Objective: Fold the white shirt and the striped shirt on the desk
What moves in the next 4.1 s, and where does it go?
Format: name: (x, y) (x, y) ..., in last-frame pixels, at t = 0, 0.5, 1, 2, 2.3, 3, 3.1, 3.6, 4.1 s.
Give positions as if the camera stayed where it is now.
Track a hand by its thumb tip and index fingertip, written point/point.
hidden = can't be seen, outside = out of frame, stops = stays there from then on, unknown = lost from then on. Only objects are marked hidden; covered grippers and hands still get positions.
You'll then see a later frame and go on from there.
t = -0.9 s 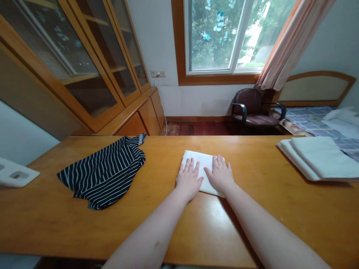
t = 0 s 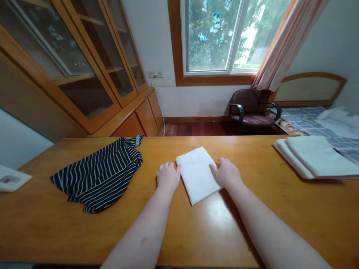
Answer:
folded white shirt: (199, 174) (200, 177) (198, 177) (200, 182) (200, 179) (194, 176) (197, 184) (198, 175) (195, 171)
left hand: (179, 165)/(174, 166) (183, 165)/(179, 159) (182, 158)/(184, 157) (183, 161)/(192, 159) (186, 165)/(196, 165) (170, 155)/(184, 154) (175, 156)/(188, 161) (178, 165)/(180, 153) (176, 165)/(176, 148)
right hand: (213, 164)/(219, 162) (210, 165)/(213, 159) (210, 164)/(210, 160) (211, 161)/(208, 160) (213, 161)/(208, 159) (211, 172)/(202, 170) (214, 174)/(204, 173) (227, 156)/(211, 164) (211, 169)/(204, 164)

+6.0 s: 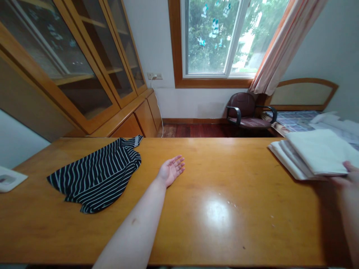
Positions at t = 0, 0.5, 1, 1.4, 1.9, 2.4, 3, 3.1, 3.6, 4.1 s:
folded white shirt: hidden hidden (316, 152) (308, 152) (308, 153) (315, 153) stops
black shirt with white stripes: (99, 175) (99, 175) (99, 175) (99, 175) (99, 175) (99, 175) (99, 175) (99, 175) (102, 174) (149, 164)
left hand: (174, 160)/(180, 157) (174, 160)/(180, 157) (175, 160)/(180, 157) (175, 160)/(181, 157) (178, 160)/(182, 158) (178, 161)/(182, 159) (175, 162)/(176, 159) (170, 161)/(171, 158) (157, 164)/(148, 160) (180, 175)/(186, 165)

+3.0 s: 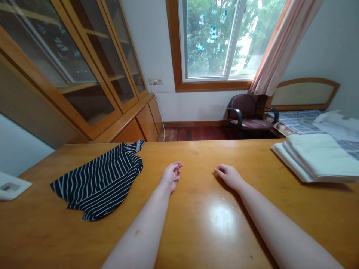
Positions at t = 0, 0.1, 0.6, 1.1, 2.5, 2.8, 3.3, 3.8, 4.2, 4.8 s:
black shirt with white stripes: (102, 180) (102, 180) (105, 180) (152, 169) (190, 171) (197, 163) (198, 175) (198, 173) (202, 174) (211, 181)
left hand: (178, 166)/(178, 163) (172, 165)/(173, 162) (159, 168)/(150, 165) (182, 179)/(188, 169) (195, 201)/(199, 172) (189, 175)/(190, 176) (179, 163)/(185, 165) (180, 165)/(180, 161) (191, 181)/(190, 184) (182, 165)/(186, 167)
right hand: (216, 170)/(218, 175) (216, 170)/(218, 175) (216, 170)/(217, 175) (216, 170)/(217, 174) (222, 167)/(218, 166) (228, 162)/(225, 162) (221, 171)/(219, 158) (221, 163)/(218, 164) (223, 170)/(223, 160) (213, 184)/(206, 180)

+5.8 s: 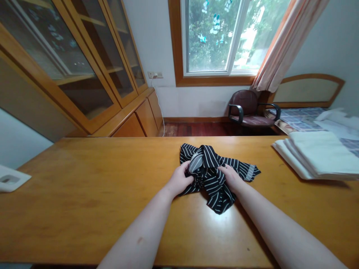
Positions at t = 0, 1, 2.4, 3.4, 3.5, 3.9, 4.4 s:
black shirt with white stripes: (211, 175) (212, 177) (205, 182) (205, 183) (204, 183) (205, 179) (205, 172)
left hand: (193, 178)/(196, 162) (198, 185)/(194, 164) (166, 169)/(170, 158) (174, 166)/(168, 170) (176, 172)/(172, 174) (163, 163)/(166, 162) (177, 176)/(166, 155)
right hand: (216, 164)/(211, 164) (215, 174)/(212, 170) (223, 164)/(223, 159) (226, 160)/(230, 165) (224, 163)/(229, 170) (234, 154)/(234, 160) (221, 162)/(225, 155)

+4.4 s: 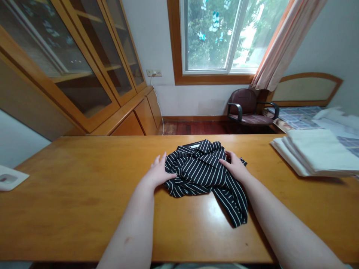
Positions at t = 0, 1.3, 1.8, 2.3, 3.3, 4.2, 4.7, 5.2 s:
black shirt with white stripes: (204, 170) (201, 160) (198, 156) (197, 157) (197, 157) (196, 161) (199, 163) (197, 160)
left hand: (176, 174)/(165, 153) (173, 174)/(166, 152) (148, 155)/(146, 150) (171, 172)/(165, 151) (188, 177)/(188, 164) (181, 166)/(178, 164) (186, 173)/(185, 160) (178, 161)/(176, 160)
right hand: (220, 159)/(223, 153) (228, 157)/(225, 152) unknown

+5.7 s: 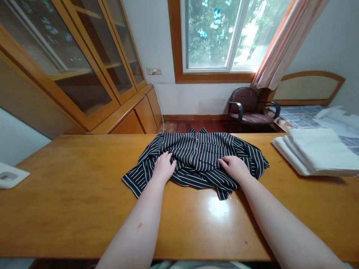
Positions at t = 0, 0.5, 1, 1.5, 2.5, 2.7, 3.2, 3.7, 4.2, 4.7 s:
black shirt with white stripes: (196, 159) (197, 157) (196, 157) (198, 166) (197, 168) (198, 170) (198, 169) (198, 169) (198, 168) (202, 170)
left hand: (175, 161)/(172, 155) (184, 165)/(182, 158) (184, 173)/(190, 175) (181, 169)/(177, 163) (180, 166)/(177, 155) (178, 164)/(175, 159) (180, 165)/(174, 154) (181, 163)/(176, 154) (182, 167)/(176, 154) (178, 173)/(178, 165)
right hand: (220, 159)/(220, 163) (220, 159)/(223, 164) (220, 158)/(220, 162) (223, 160)/(224, 160) (219, 161)/(221, 157) (223, 157)/(226, 162) (222, 159)/(223, 155) (217, 164)/(221, 153) (220, 161)/(225, 151) (233, 173)/(234, 160)

